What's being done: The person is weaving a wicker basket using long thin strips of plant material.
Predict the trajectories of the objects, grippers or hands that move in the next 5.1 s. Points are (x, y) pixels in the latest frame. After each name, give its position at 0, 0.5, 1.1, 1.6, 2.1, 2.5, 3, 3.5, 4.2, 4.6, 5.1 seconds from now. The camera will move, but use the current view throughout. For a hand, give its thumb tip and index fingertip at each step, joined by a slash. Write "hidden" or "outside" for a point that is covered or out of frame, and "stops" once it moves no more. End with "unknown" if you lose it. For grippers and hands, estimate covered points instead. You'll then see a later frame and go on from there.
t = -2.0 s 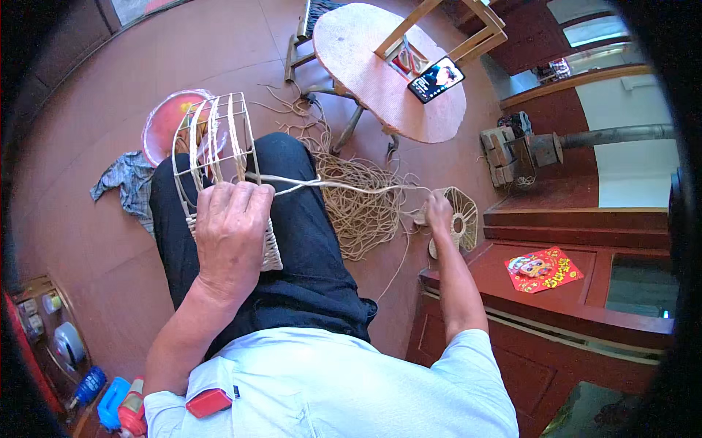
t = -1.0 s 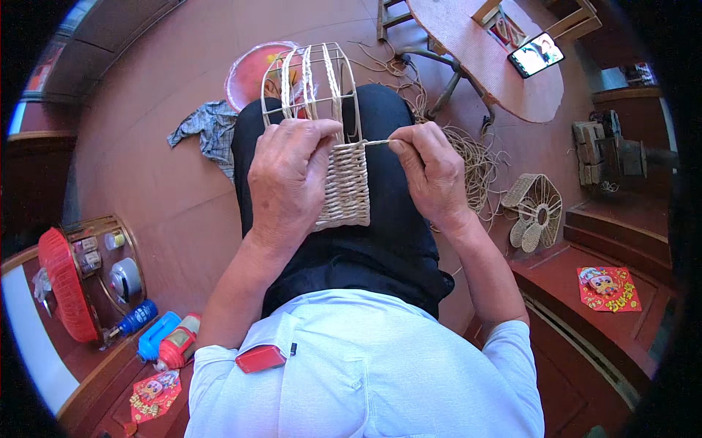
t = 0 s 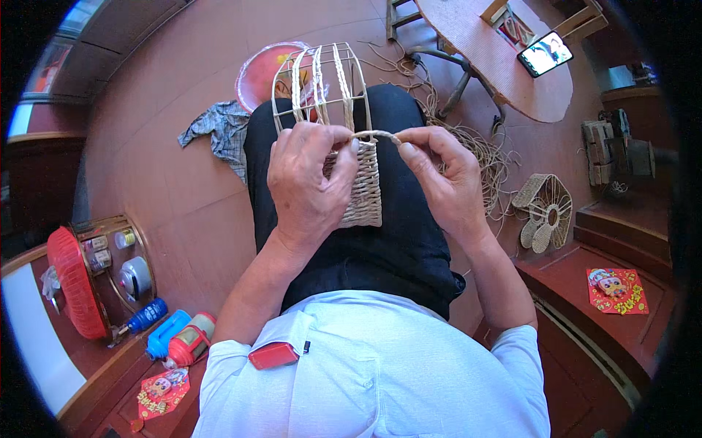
partly woven wicker basket: (329, 134) (331, 132) (330, 123) (331, 120) (329, 118) (338, 130) (331, 131) (323, 126) (329, 127) (329, 123) (319, 134)
long beige weaving strand: (376, 134) (380, 123) (387, 111) (397, 119) (399, 108) (395, 111) (391, 110) (414, 133) (398, 125) (430, 126) (450, 153)
left hand: (349, 144)/(344, 141) (351, 135)/(347, 130) (351, 155)/(371, 112) (359, 162)/(382, 113) (361, 150)/(374, 109) (334, 137)/(361, 91) (332, 142)/(360, 119) (398, 140)/(409, 124) (368, 139)/(378, 126) (395, 143)/(403, 128) (364, 153)/(351, 157)
right hand: (404, 151)/(403, 144) (379, 148)/(391, 141) (360, 142)/(375, 131) (362, 150)/(358, 128) (359, 154)/(361, 137) (376, 144)/(377, 135) (406, 125)/(388, 135) (440, 113)/(417, 126) (468, 78)/(444, 98) (476, 95)/(460, 120) (556, 143)/(547, 153)

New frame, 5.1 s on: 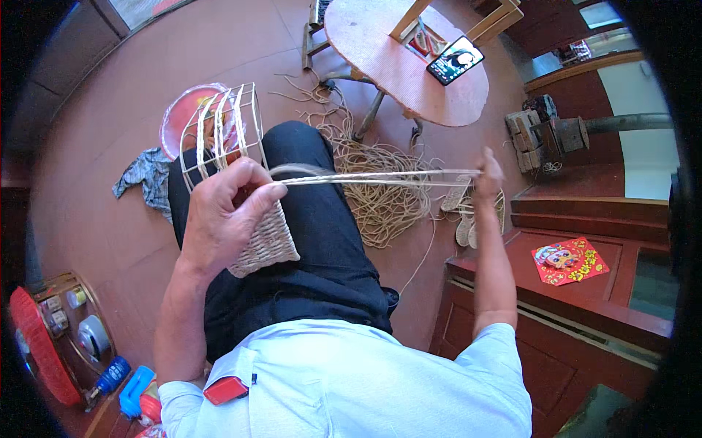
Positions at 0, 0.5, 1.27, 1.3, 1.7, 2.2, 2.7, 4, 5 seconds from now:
partly woven wicker basket: (236, 177) (252, 183) (255, 179) (253, 179) (251, 179) (252, 185) (257, 182) (250, 179) (251, 177)
long beige weaving strand: (373, 176) (344, 165) (337, 153) (345, 153) (305, 161) (298, 136) (301, 134) (230, 162) (298, 171)
left hand: (278, 191)/(267, 195) (259, 162)/(258, 167) (260, 165)/(256, 166) (258, 166)/(254, 167) (259, 165)/(254, 168) (256, 137)/(258, 142) (260, 147)/(258, 115) (182, 172)/(180, 158) (237, 170)/(219, 124)
right hand: (488, 148)/(479, 160) (527, 202)/(523, 199) (500, 217)/(501, 220) (517, 230)/(519, 233) (369, 202)/(359, 182) (289, 213)/(285, 170) (286, 203)/(284, 174) (267, 208)/(247, 179) (256, 220)/(248, 181)

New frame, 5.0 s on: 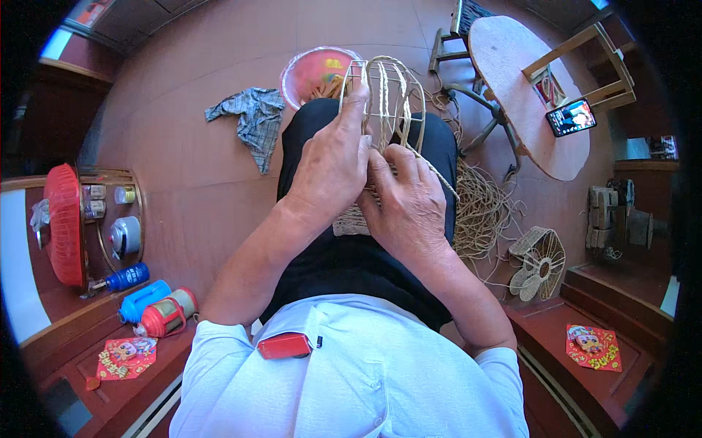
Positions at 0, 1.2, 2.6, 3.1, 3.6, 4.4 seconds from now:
partly woven wicker basket: (375, 148) (352, 141) (343, 133) (342, 129) (348, 132) (343, 126)
long beige weaving strand: (422, 159) (307, 132) (231, 140) (419, 149) (256, 128) (303, 126)
left hand: (363, 137)/(360, 87) (245, 144)/(242, 111) (125, 162)/(124, 153) (250, 151)/(255, 112) (162, 132)/(168, 123) (255, 132)/(266, 119)
right hand: (362, 190)/(372, 151) (335, 157)/(346, 164) (324, 156)/(334, 160) (327, 156)/(337, 160) (322, 156)/(332, 160) (328, 154)/(338, 157)

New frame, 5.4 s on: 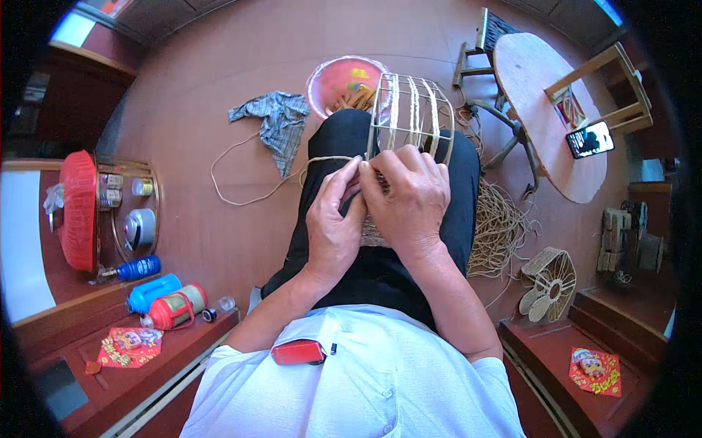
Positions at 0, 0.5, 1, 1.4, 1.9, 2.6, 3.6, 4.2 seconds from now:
long beige weaving strand: (324, 159) (316, 161) (309, 164) (308, 165) (407, 175) (318, 210) (374, 259) (379, 264)
left hand: (364, 190)/(356, 158) (364, 170)/(370, 158) (362, 162)/(365, 142) (368, 164)/(367, 144) (371, 168)/(364, 166) (160, 140)/(164, 137) (362, 164)/(363, 162) (361, 160)/(369, 155)
right hand: (367, 168)/(381, 175) (392, 174)/(393, 167) (391, 170)/(388, 153) (379, 168)/(386, 163) (443, 198)/(448, 197) (589, 298)/(588, 302) (499, 211)/(498, 197) (462, 201)/(461, 185)

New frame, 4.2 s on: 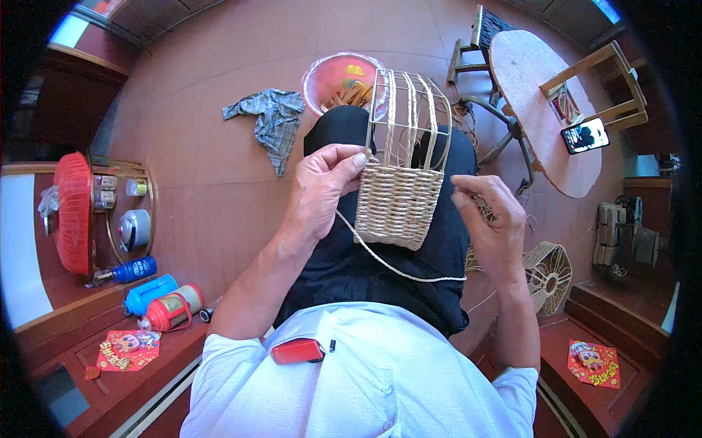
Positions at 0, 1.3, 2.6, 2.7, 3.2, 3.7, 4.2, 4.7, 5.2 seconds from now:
long beige weaving strand: (378, 260) (379, 263) (434, 99) (409, 126) (343, 138) (441, 145) (424, 127) (419, 132) (418, 132)
left hand: (359, 157)/(367, 152) (366, 159)/(368, 152) (398, 161)/(399, 155) (399, 166)/(399, 157) (394, 183)/(393, 162) (409, 172)/(422, 158) (409, 186)/(432, 163) (415, 179)/(431, 164) (413, 179)/(431, 165)
right hand: (460, 196)/(459, 181) (384, 176)/(397, 170) (447, 163)/(455, 107) (441, 160)/(445, 103) (421, 157)/(426, 93) (457, 167)/(463, 141) (446, 148)/(451, 138) (444, 166)/(448, 148) (441, 161)/(440, 131)

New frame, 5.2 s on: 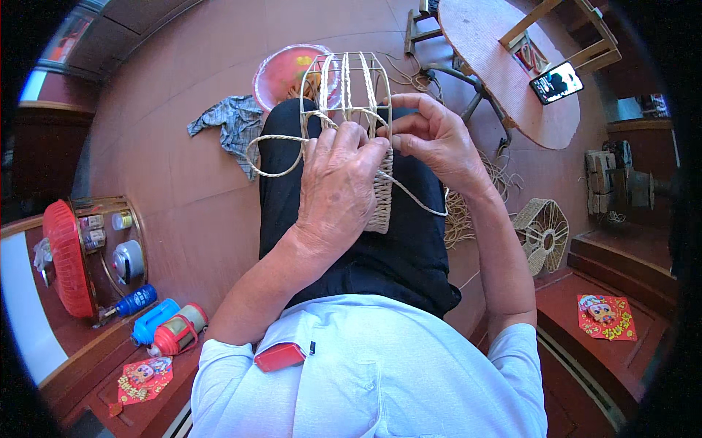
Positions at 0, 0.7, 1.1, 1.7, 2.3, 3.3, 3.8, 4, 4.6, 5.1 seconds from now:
long beige weaving strand: (362, 111) (414, 133) (466, 150) (495, 158) (378, 234) (488, 210) (465, 130) (419, 125) (458, 124) (464, 158)
left hand: (364, 161)/(383, 143) (293, 151)/(313, 133) (244, 143)/(263, 124) (227, 143)/(244, 127) (277, 158)/(294, 146) (407, 166)/(417, 147) (407, 119)/(412, 125) (371, 128)/(380, 133) (432, 142)/(437, 143) (425, 165)/(430, 150)
right hand: (393, 136)/(388, 104) (472, 139)/(467, 121) (545, 166)/(547, 158) (582, 190)/(585, 186) (417, 145)/(414, 134) (589, 271)/(587, 271) (493, 205)/(490, 199) (437, 189)/(433, 181) (411, 145)/(409, 126) (414, 153)/(411, 130)

